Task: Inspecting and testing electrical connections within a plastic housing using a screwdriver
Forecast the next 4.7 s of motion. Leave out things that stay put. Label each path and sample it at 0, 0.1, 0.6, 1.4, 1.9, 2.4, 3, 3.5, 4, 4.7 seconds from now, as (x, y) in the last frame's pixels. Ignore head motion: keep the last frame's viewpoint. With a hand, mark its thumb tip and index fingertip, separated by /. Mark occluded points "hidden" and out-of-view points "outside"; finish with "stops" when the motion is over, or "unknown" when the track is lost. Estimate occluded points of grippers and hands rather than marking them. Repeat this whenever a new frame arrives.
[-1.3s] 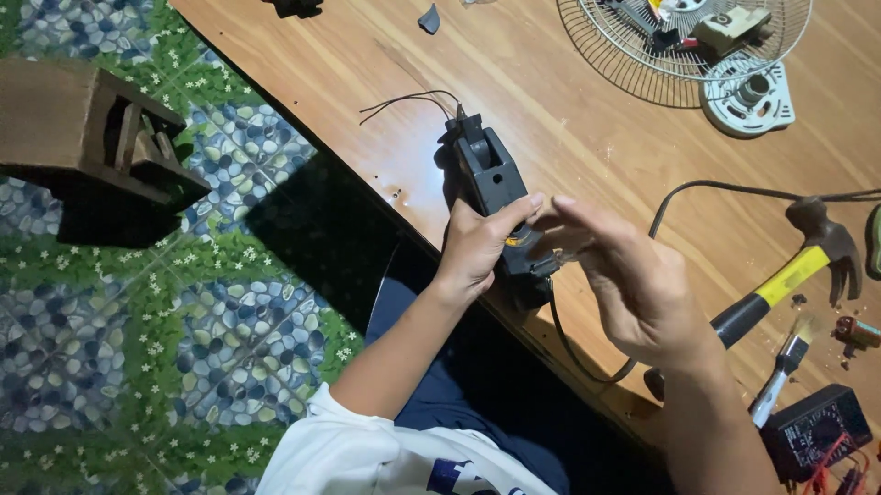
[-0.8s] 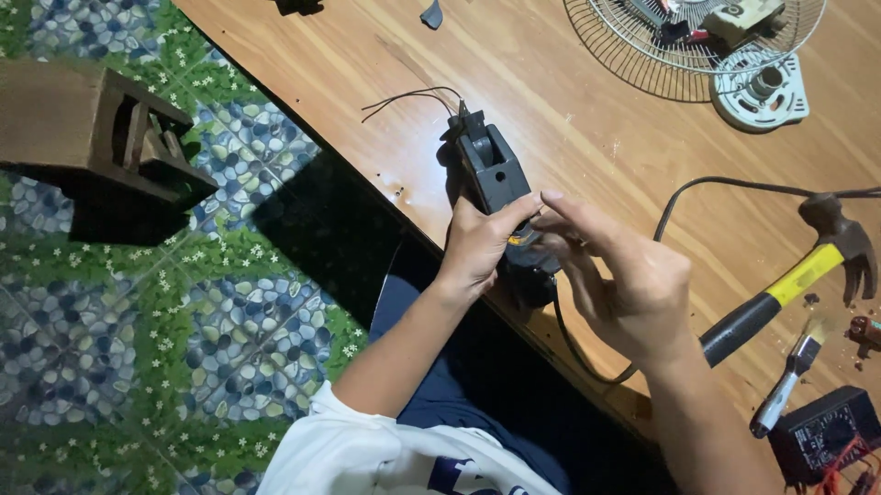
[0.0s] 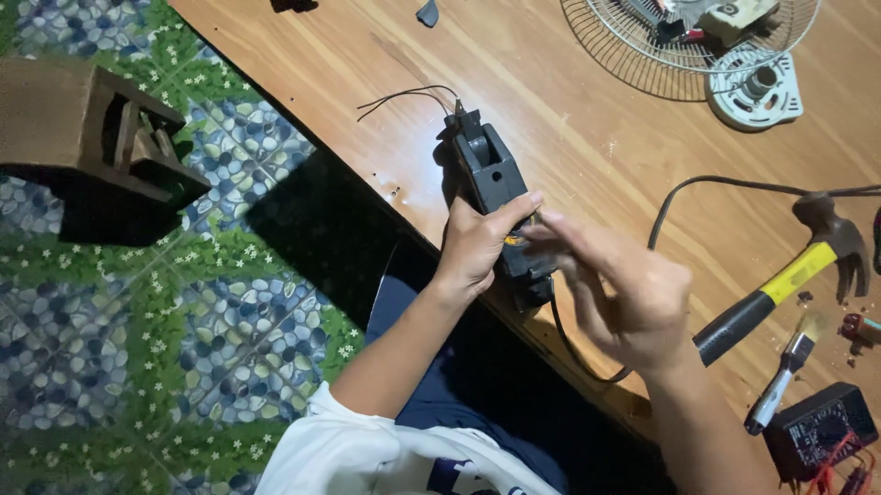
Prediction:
small clear-handled screwdriver: (551, 258) (553, 256) (544, 258) (565, 242) (555, 254) (554, 259) (554, 258) (548, 253) (547, 267) (550, 258)
right hand: (555, 256)/(551, 215) (562, 265)/(545, 215) (539, 243)/(534, 229) (579, 215)/(588, 199) (562, 253)/(562, 218) (566, 253)/(568, 233) (557, 250)/(570, 231) (562, 250)/(547, 220) (550, 261)/(555, 252) (534, 261)/(522, 254)

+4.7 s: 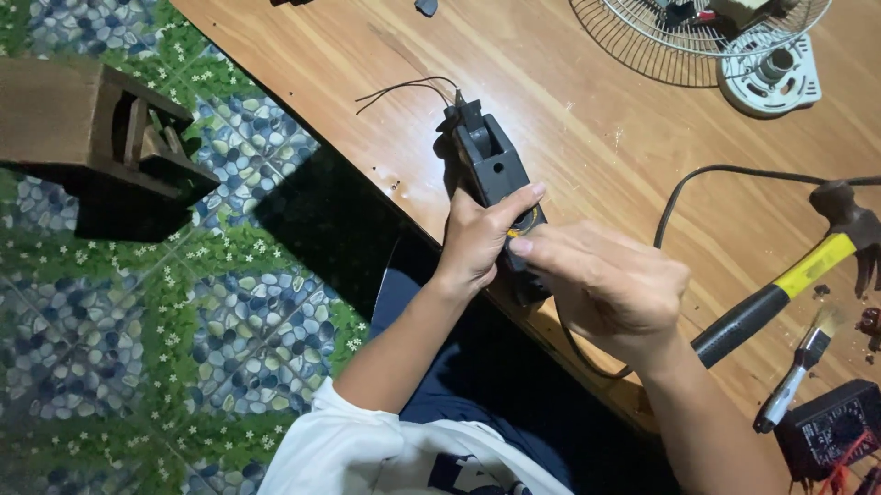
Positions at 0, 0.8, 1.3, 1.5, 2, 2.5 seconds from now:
small clear-handled screwdriver: (552, 253) (555, 242) (551, 261) (568, 244) (565, 250) (591, 249)
right hand: (535, 256)/(523, 248) (569, 235)/(560, 212) (561, 249)/(561, 222) (582, 229)/(602, 206) (567, 256)/(593, 220) (610, 229)/(654, 207)

